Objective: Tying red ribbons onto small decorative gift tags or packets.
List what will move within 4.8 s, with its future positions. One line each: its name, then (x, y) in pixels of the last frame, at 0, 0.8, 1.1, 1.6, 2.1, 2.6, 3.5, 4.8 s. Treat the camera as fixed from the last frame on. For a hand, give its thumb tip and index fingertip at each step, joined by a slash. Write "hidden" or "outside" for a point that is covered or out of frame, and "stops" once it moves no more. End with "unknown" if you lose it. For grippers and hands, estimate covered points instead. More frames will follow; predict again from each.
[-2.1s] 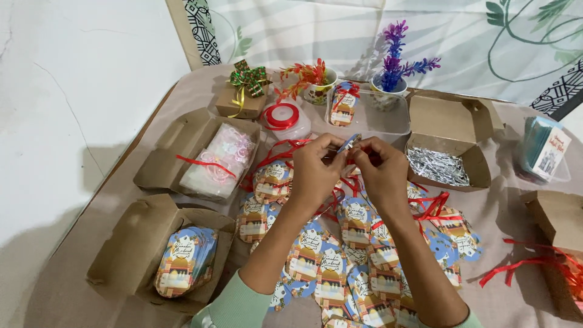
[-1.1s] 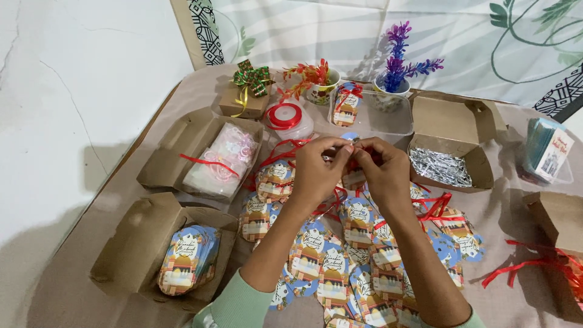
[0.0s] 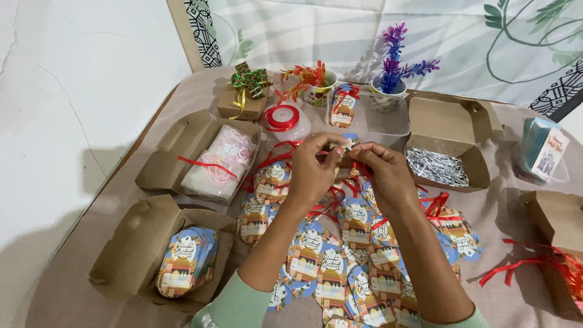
blue printed gift tag with red bow: (345, 157) (350, 152) (351, 152) (344, 153) (342, 158) (342, 161) (342, 165) (341, 170)
right hand: (353, 150)/(348, 150) (355, 150)/(350, 151) (355, 149)/(361, 147) (348, 158)/(349, 148) (351, 151)/(353, 145) (349, 151)/(354, 142) (347, 151)/(355, 139) (346, 154)/(347, 141)

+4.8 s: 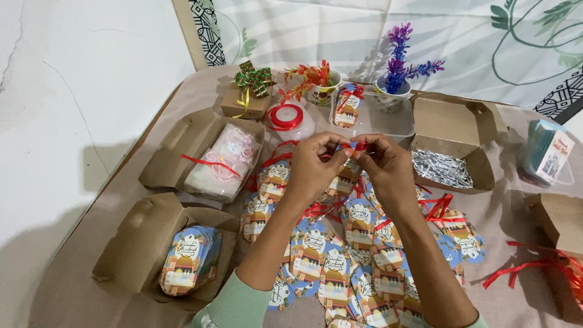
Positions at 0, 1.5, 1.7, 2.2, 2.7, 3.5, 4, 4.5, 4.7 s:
left hand: (348, 150)/(351, 143) (352, 157)/(354, 152) (353, 157)/(354, 152) (350, 158)/(352, 151) (343, 156)/(345, 146) (359, 160)/(353, 154) (348, 154)/(339, 148) (358, 151)/(351, 155) (350, 146)/(344, 147)
right hand: (350, 154)/(352, 141) (354, 158)/(353, 149) (353, 159)/(351, 150) (356, 162)/(353, 155) (351, 154)/(350, 144) (357, 150)/(353, 148) (363, 145)/(356, 146) (353, 153)/(352, 149) (352, 154)/(351, 147)

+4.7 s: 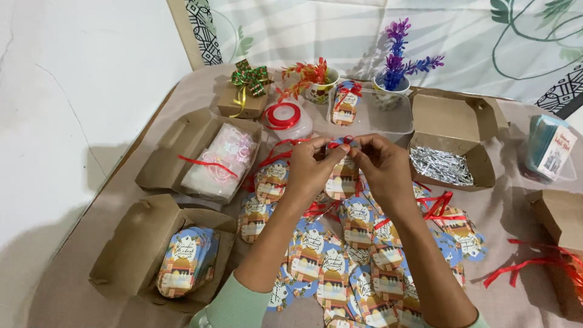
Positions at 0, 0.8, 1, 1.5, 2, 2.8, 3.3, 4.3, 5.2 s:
blue printed gift tag with red bow: (342, 169) (339, 164) (333, 166) (331, 164) (330, 163) (327, 154) (338, 146) (345, 109) (344, 105)
left hand: (347, 145)/(341, 146) (343, 143)/(339, 140) (344, 145)/(339, 142) (339, 143)/(338, 146) (344, 141)/(340, 141) (330, 136)/(331, 139) (344, 140)/(330, 122) (321, 151)/(323, 143) (321, 152)/(325, 145)
right hand: (349, 153)/(348, 146) (347, 151)/(347, 153) (345, 150)/(346, 154) (346, 151)/(348, 154) (341, 153)/(345, 159) (336, 158)/(340, 165) (346, 152)/(351, 158) (364, 121)/(362, 117) (369, 115)/(364, 117)

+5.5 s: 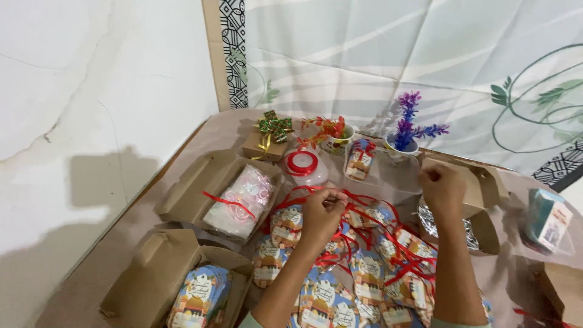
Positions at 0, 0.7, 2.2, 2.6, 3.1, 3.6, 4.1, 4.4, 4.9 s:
red ribbon bow: hidden hidden hidden (334, 229) (329, 228) (331, 225) (348, 211) (352, 208) (353, 196)
left hand: (343, 205)/(347, 199) (339, 242)/(343, 236) (335, 243)/(333, 238) (320, 250)/(320, 245) (319, 243)/(318, 238) (325, 229)/(324, 224) (348, 219)/(348, 210) (350, 214)/(353, 210) (347, 198)/(347, 193)
right hand: (421, 176)/(422, 173) (443, 217)/(443, 214) (383, 192)/(380, 195) (360, 216)/(352, 217) (337, 259)/(325, 246) (337, 246)/(329, 238) (359, 216)/(357, 213) (359, 209)/(358, 206) (357, 212)/(357, 208)

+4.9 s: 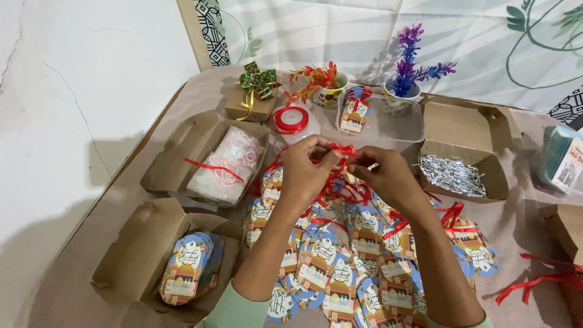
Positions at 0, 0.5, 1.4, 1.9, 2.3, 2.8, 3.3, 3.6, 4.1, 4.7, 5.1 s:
silver twist tie: hidden (360, 155) hidden hidden hidden hidden hidden hidden (360, 152) (356, 143) (341, 145)
left hand: (336, 154)/(336, 149) (335, 152)/(335, 146) (344, 159)/(345, 145) (344, 162)/(345, 151) (346, 159)/(345, 148) (342, 152)/(342, 149) (333, 153)/(335, 153) (334, 148)/(336, 148) (334, 149)/(332, 141) (331, 148)/(331, 140) (338, 153)/(338, 144)
right hand: (348, 169)/(348, 164) (367, 138)/(357, 150) (351, 156)/(347, 158) (351, 158)/(349, 159) (350, 159)/(349, 158) (346, 159)/(346, 159) (341, 175)/(341, 176) (343, 171)/(341, 169) (366, 155)/(368, 149) (361, 155)/(364, 141) (349, 159)/(358, 141)

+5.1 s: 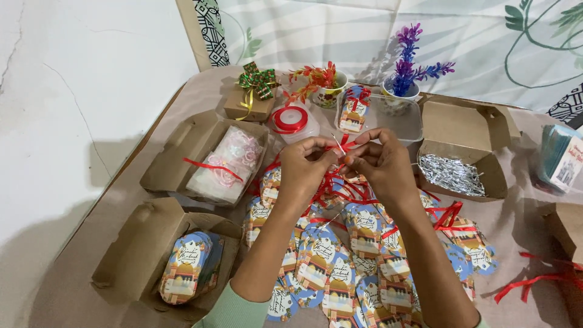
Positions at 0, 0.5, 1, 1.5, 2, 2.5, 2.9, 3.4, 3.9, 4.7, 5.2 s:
red ribbon bow: (343, 147) (343, 148) (343, 147) (345, 148) (354, 162) (353, 157) (354, 155) (354, 158) (353, 157) (355, 157) (369, 151)
silver twist tie: (339, 145) (338, 145) (337, 145) (337, 144) (345, 148) (350, 147) (351, 144) (355, 146) (354, 146) (358, 147) (380, 138)
left hand: (336, 153)/(336, 143) (340, 151)/(337, 145) (341, 150)/(337, 145) (338, 147)/(337, 146) (344, 157)/(347, 157) (349, 156)/(349, 155) (348, 155)/(349, 150) (349, 158)/(348, 151) (351, 163)/(345, 154) (353, 161)/(344, 150) (359, 207)/(351, 203)
right hand: (348, 159)/(357, 141) (346, 157)/(358, 139) (343, 157)/(354, 140) (344, 161)/(352, 137) (350, 161)/(346, 152) (364, 146)/(355, 136) (351, 155)/(349, 147) (354, 153)/(352, 152) (354, 154)/(353, 154) (356, 153)/(352, 155) (379, 144)/(376, 148)

